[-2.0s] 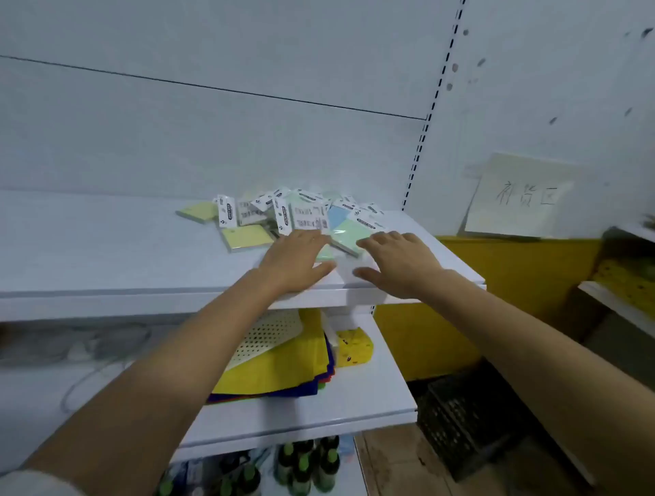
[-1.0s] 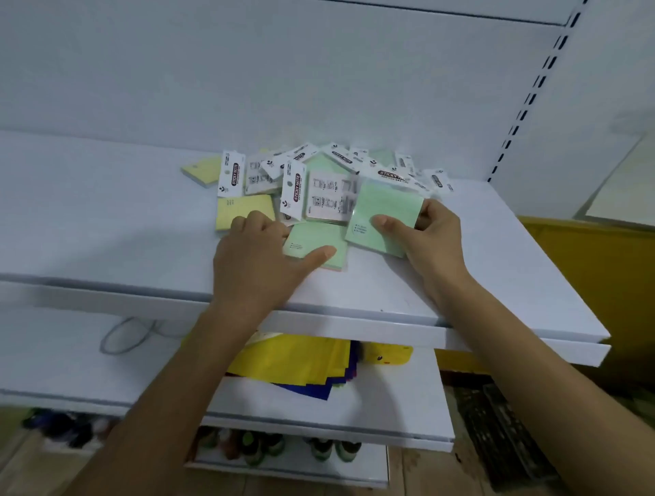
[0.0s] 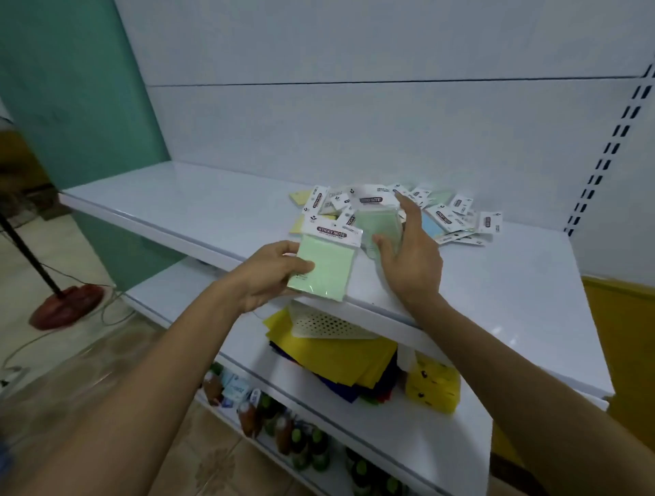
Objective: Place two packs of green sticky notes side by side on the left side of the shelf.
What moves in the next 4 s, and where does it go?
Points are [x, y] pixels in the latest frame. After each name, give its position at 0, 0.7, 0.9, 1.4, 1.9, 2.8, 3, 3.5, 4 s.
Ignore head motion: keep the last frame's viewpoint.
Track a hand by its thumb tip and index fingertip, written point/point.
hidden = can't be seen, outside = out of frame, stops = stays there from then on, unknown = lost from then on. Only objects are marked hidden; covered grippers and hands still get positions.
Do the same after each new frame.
green sticky note pack: [325, 262] [33, 286] outside outside outside [183, 154] [191, 154] [187, 149] [174, 136]
green sticky note pack: [377, 220] [139, 230] [25, 255] outside outside [165, 145] [158, 147] [169, 143] [164, 136]
left hand: [311, 268]/[315, 257] [21, 282]/[24, 274] outside outside outside [180, 155]/[186, 153] [189, 156]/[192, 160] [188, 146]/[189, 154] [166, 135]/[187, 150]
right hand: [380, 231]/[399, 197] [142, 239]/[152, 224] [33, 264]/[33, 249] outside outside [187, 159]/[194, 150] [184, 161]/[192, 153] [192, 159]/[202, 158] [197, 157]/[207, 159]

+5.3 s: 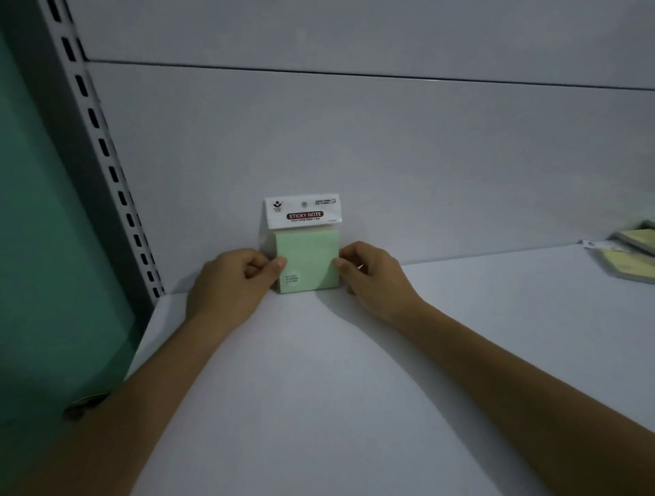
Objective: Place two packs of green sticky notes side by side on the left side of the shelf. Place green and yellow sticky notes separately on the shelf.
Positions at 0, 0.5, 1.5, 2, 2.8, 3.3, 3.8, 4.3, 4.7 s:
green sticky note pack: [305, 243] [309, 241] [295, 228] stops
left hand: [282, 257]/[275, 270] [279, 269]/[268, 267] outside outside outside outside outside outside outside
right hand: [338, 258]/[336, 262] [345, 249]/[344, 254] outside outside outside outside outside outside outside

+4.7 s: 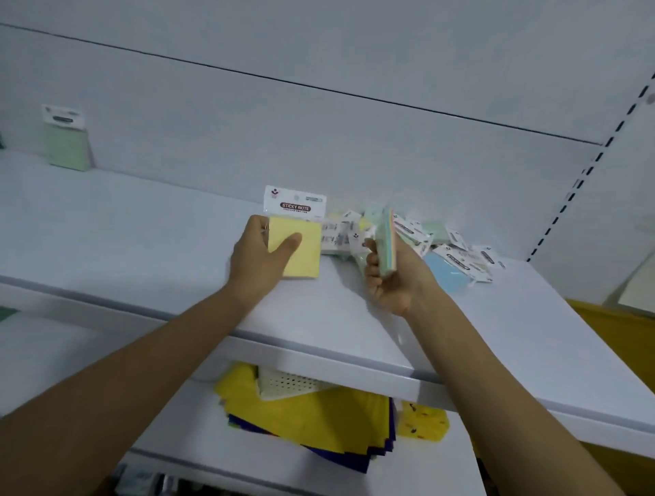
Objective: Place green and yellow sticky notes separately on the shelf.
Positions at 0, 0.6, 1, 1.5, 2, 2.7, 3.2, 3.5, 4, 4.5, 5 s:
yellow sticky note pack: [294, 233] outside outside outside [73, 146] [142, 154] stops
green sticky note pack: [386, 241] outside outside outside [36, 143] [60, 146] [55, 147] [62, 145] [72, 144] [66, 142] [61, 141]
left hand: [297, 233]/[279, 228] outside outside outside [29, 144]/[23, 129] [58, 149]/[55, 138] [48, 148]/[51, 142] [54, 150]/[49, 134] [52, 147]/[60, 147] [46, 145]/[56, 150] [42, 138]/[25, 101]
right hand: [380, 227]/[365, 243] outside outside outside [54, 140]/[69, 143] [135, 152]/[160, 168] [53, 154]/[85, 152] [57, 152]/[88, 148] [67, 153]/[94, 159] [66, 149]/[86, 164] [61, 141]/[79, 138]

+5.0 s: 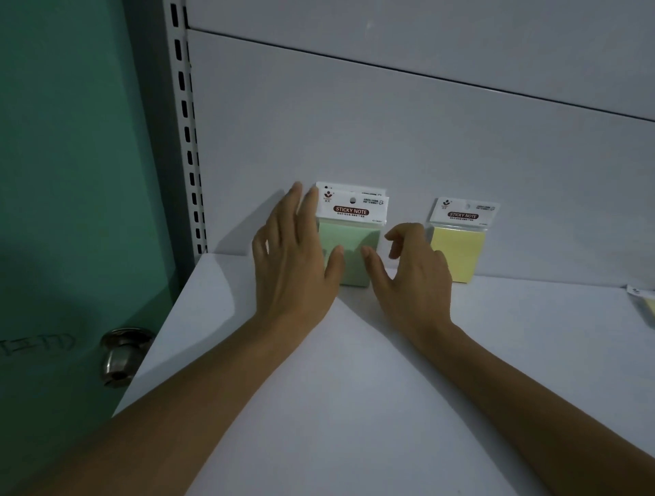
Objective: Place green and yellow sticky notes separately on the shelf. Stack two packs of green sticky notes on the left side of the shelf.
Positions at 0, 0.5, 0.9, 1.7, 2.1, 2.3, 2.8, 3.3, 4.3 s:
left hand: [340, 245]/[309, 186] [356, 269]/[370, 208] [458, 307]/[495, 256] outside outside outside outside outside outside
right hand: [368, 246]/[391, 236] [383, 256]/[411, 208] [610, 366]/[643, 307] outside outside outside outside outside outside

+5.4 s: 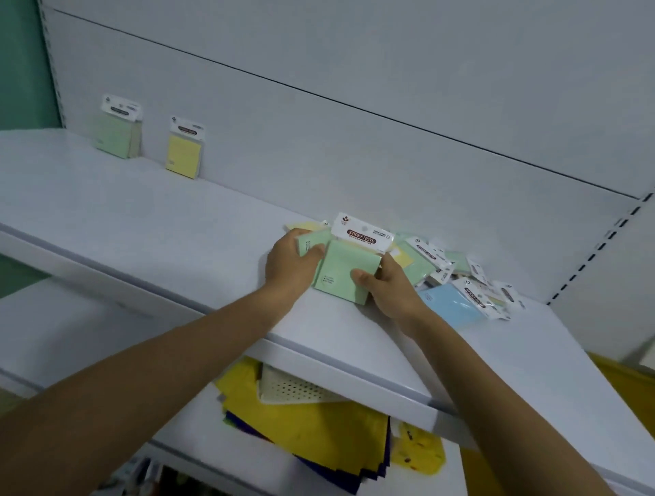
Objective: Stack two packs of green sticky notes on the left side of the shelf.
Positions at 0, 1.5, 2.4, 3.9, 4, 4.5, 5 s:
green sticky note pack: [313, 245] outside [39, 113] [109, 130] stops
green sticky note pack: [352, 260] [53, 142] [111, 132] [114, 101] [114, 101] [114, 101] hidden
left hand: [320, 243]/[317, 236] outside [44, 118]/[46, 112] [102, 136]/[113, 128] [103, 142]/[115, 128] [104, 142]/[114, 128] [71, 140]/[70, 110]
right hand: [355, 272]/[355, 258] [50, 149]/[61, 140] [116, 138]/[134, 141] [98, 149]/[136, 142] [96, 148]/[135, 143] [96, 148]/[135, 141] [56, 161]/[104, 159]

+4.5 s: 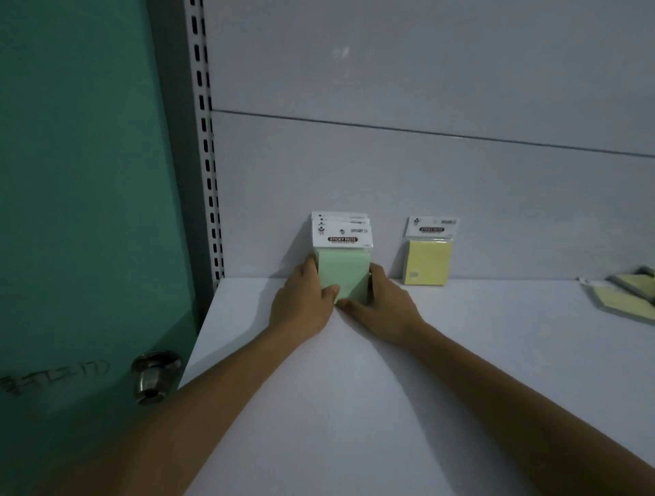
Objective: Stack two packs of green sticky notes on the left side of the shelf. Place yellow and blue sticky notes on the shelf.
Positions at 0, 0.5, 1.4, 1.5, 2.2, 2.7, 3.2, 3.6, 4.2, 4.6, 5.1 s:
left hand: [335, 283]/[320, 255] [377, 310]/[335, 263] outside outside outside outside outside outside outside outside outside
right hand: [336, 297]/[359, 264] [447, 363]/[454, 321] outside outside outside outside outside outside outside outside outside

